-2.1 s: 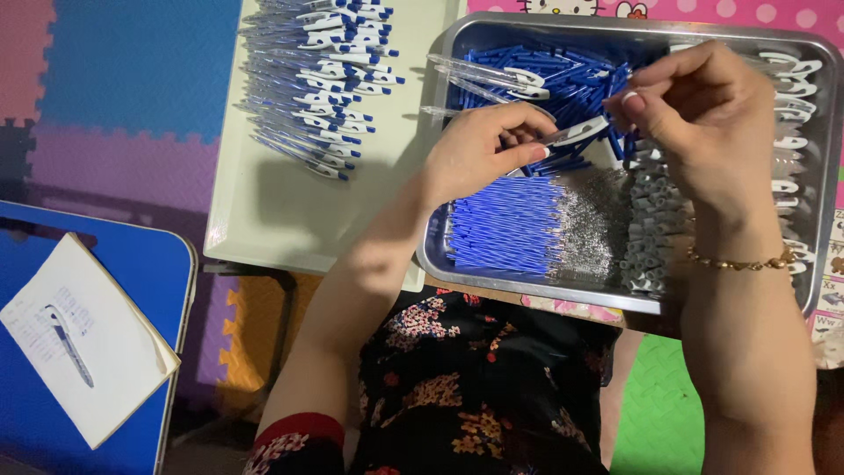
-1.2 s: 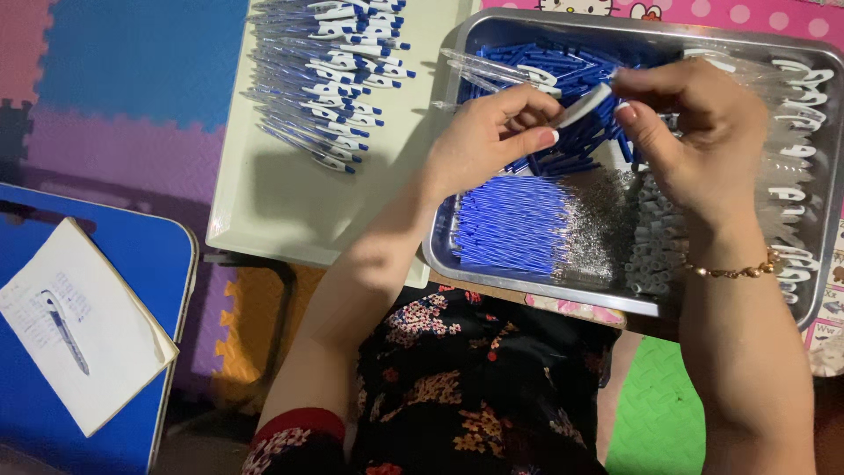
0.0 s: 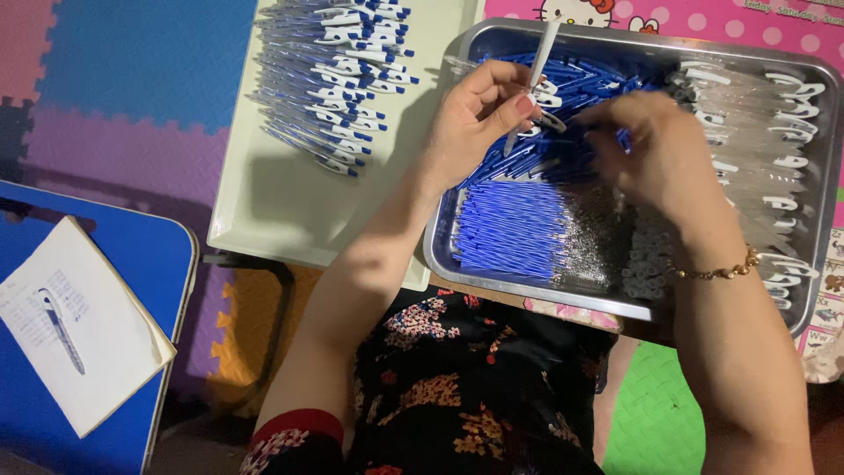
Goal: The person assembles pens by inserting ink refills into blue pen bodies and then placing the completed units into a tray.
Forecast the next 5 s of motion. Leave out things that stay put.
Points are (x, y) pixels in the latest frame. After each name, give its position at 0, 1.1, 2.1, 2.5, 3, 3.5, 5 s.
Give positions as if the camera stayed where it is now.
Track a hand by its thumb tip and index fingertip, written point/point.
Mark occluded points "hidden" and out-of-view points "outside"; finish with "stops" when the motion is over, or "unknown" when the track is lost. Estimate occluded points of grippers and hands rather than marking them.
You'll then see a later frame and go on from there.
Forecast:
clear pen barrel with white clip: (531, 86) (532, 92) (566, 128) (552, 100) (547, 96) (555, 108) (556, 127)
thin blue ink refill: hidden (572, 166) (698, 70) hidden hidden hidden hidden
dark blue pen plunger: hidden hidden hidden hidden (568, 129) (646, 85) (629, 99)
left hand: (527, 101)/(534, 80) (528, 105)/(536, 85) (555, 141)/(567, 122) (539, 122)/(548, 98) (543, 117)/(547, 92) (544, 127)/(550, 106) (539, 130)/(552, 131)
right hand: (593, 137)/(578, 117) (565, 200)/(542, 168) (631, 91)/(768, 25) (571, 152)/(563, 145) (558, 155)/(572, 142) (663, 93)/(655, 84) (649, 96)/(657, 83)

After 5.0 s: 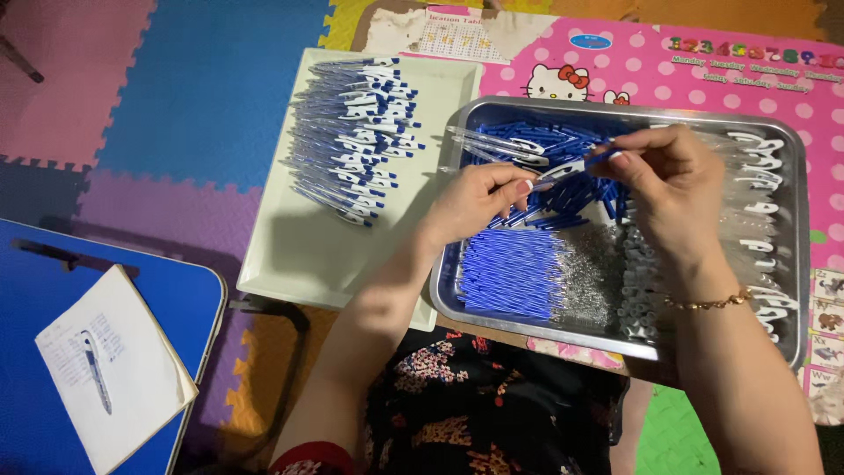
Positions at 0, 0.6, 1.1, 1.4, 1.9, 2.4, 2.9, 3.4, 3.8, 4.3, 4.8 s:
clear pen barrel with white clip: (541, 182) (543, 176) (542, 180) (543, 179) (543, 177) (482, 145) hidden hidden hidden hidden hidden
clear pen barrel with white clip: (477, 173) (477, 173) (477, 173) (477, 173) (477, 173) (477, 173) (477, 173) (477, 173) (477, 173) (477, 173) (493, 192)
thin blue ink refill: hidden hidden hidden hidden hidden hidden hidden hidden hidden (533, 228) (547, 200)
left hand: (527, 185)/(539, 185) (532, 184)/(546, 171) (533, 187)/(544, 176) (532, 187)/(543, 176) (532, 187)/(544, 176) (471, 167)/(485, 143) (338, 156)/(340, 132) (535, 214)/(538, 212) (523, 236)/(512, 230) (536, 221)/(531, 216) (514, 194)/(507, 194)
right hand: (613, 156)/(619, 145) (601, 157)/(600, 155) (590, 160)/(593, 163) (595, 159)/(594, 158) (596, 156)/(597, 148) (619, 139)/(622, 145) (594, 165)/(596, 164) (570, 225)/(569, 218) (566, 227)/(569, 214) (542, 236)/(547, 231) (563, 231)/(562, 222)

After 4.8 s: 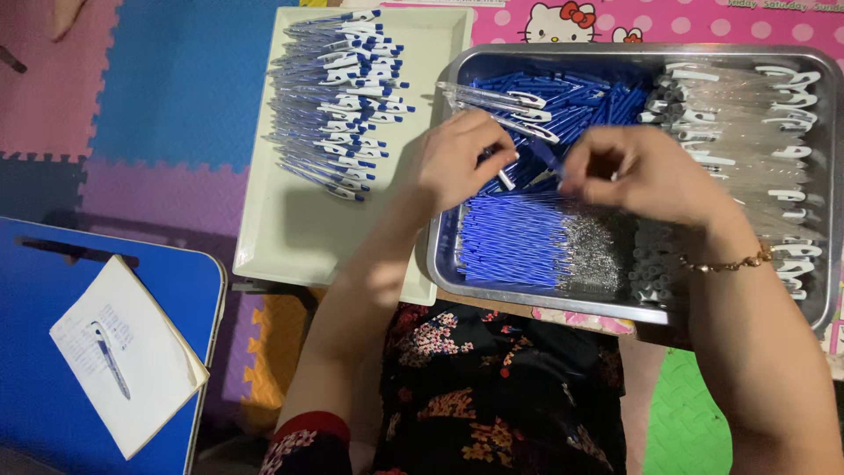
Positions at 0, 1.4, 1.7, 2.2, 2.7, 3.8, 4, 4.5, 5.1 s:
clear pen barrel with white clip: (509, 123) (525, 115) (525, 129) (526, 119) (544, 131) (541, 142) (543, 144) (543, 142) (535, 143)
clear pen barrel with white clip: (491, 154) (498, 173) stops
thin blue ink refill: (549, 160) (577, 168) (555, 189) (574, 163) (673, 104) (700, 97) (729, 93) (681, 111) (645, 118)
dark blue pen plunger: hidden hidden hidden (509, 134) (504, 144) stops
left hand: (512, 156)/(505, 156) (518, 148)/(524, 125) (528, 144)/(522, 127) (528, 125)/(532, 114) (539, 133)/(550, 112) (540, 142)/(548, 128) stops
right hand: (567, 194)/(566, 184) (595, 172)/(593, 187) (561, 218)/(583, 205) (567, 188)/(564, 182) (615, 95)/(622, 95) (692, 77)/(625, 75) (737, 77)/(653, 48) (670, 98)/(608, 94) (600, 114)/(594, 107)

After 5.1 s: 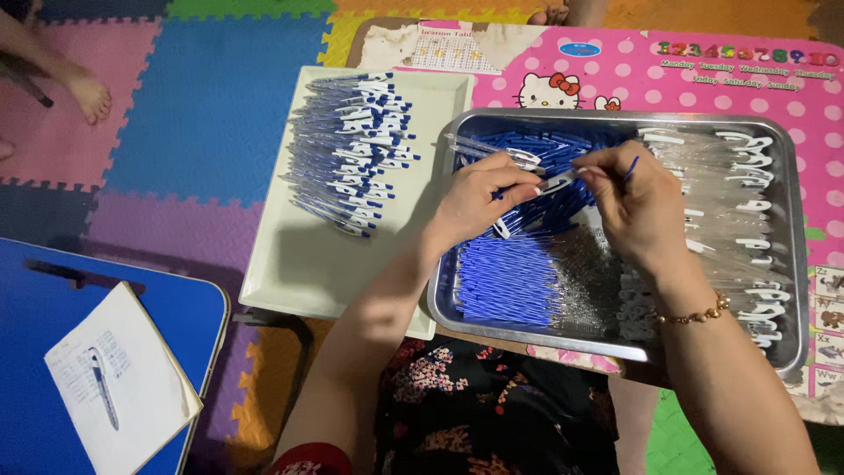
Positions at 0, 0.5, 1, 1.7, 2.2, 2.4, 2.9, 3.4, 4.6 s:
thin blue ink refill: (625, 175) (667, 165) (661, 166) (659, 160) (629, 169) (616, 174) (611, 177) (610, 179) (638, 152)
left hand: (535, 191)/(541, 180) (534, 192)/(540, 181) (536, 196)/(543, 187) (534, 193)/(540, 193) (532, 188)/(534, 191) (533, 190)/(535, 194) (536, 200)/(536, 202) (537, 200)/(536, 202) (538, 207)/(544, 197)
right hand: (586, 170)/(581, 164) (647, 146)/(606, 134) (652, 151)/(613, 133) (642, 147)/(598, 138) (594, 161)/(581, 140) (576, 169)/(563, 158) (572, 173)/(562, 172) (574, 171)/(565, 172) (617, 156)/(625, 132)

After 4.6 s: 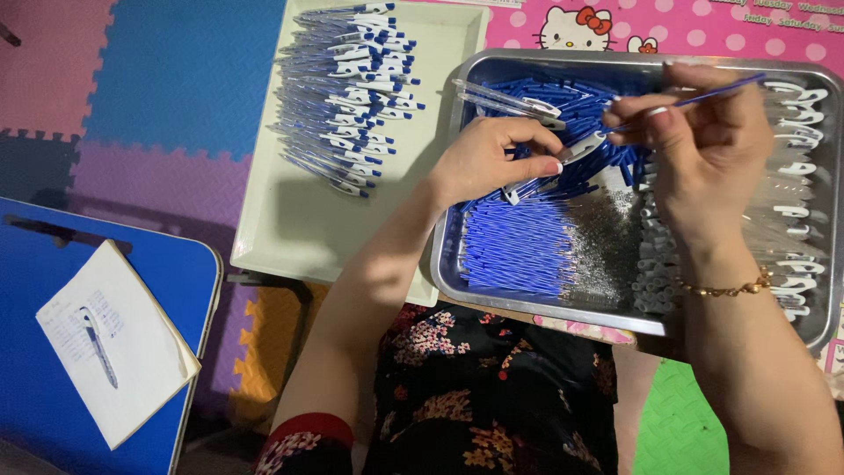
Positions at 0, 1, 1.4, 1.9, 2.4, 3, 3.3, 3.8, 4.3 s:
clear pen barrel with white clip: (557, 162) (527, 155) (549, 140) (540, 126) (542, 125) (544, 130) stops
dark blue pen plunger: (512, 154) (521, 156) (640, 119) (614, 103) (611, 112) (618, 111) stops
left hand: (557, 166)/(564, 154) (537, 165)/(546, 147) (548, 142)/(555, 133) (534, 125)/(554, 117) (531, 124)/(558, 130) (536, 130)/(561, 135) (537, 131)/(557, 123) stops
right hand: (662, 106)/(674, 75) (525, 157)/(536, 135) (677, 102)/(694, 103) (628, 121)/(613, 102) (621, 113)/(614, 107) (634, 110)/(651, 93) (631, 114)/(637, 102) (620, 122)/(652, 99) (639, 107)/(652, 106)

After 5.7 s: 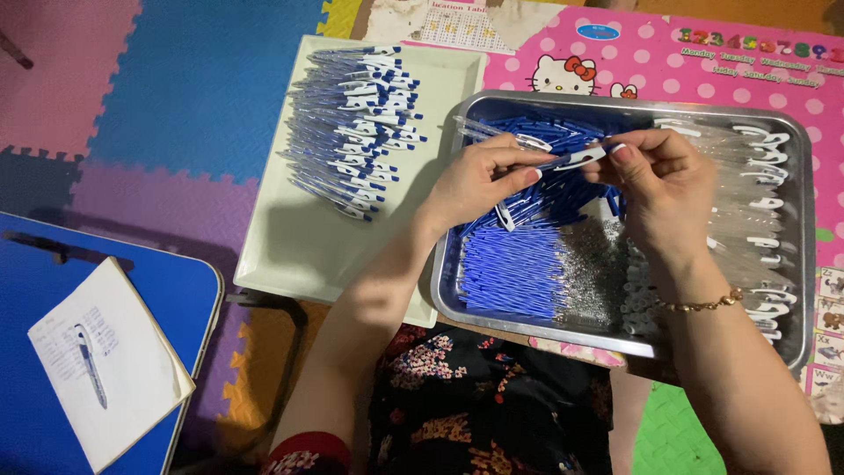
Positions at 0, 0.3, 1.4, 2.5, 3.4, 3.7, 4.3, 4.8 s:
clear pen barrel with white clip: (551, 165) (552, 164) (547, 169) (550, 172) (550, 173) (551, 170) (335, 113) hidden
left hand: (535, 173)/(553, 153) (534, 174)/(552, 154) (533, 174)/(551, 176) (534, 172)/(552, 183) (535, 174)/(554, 183) (537, 173)/(553, 180) (338, 118)/(340, 106) (461, 167)/(468, 169)
right hand: (616, 147)/(615, 144) (616, 150)/(611, 144) (602, 152)/(608, 157) (607, 152)/(614, 163) (604, 154)/(611, 163) (608, 147)/(612, 155) (594, 158)/(596, 148) (588, 162)/(588, 165)

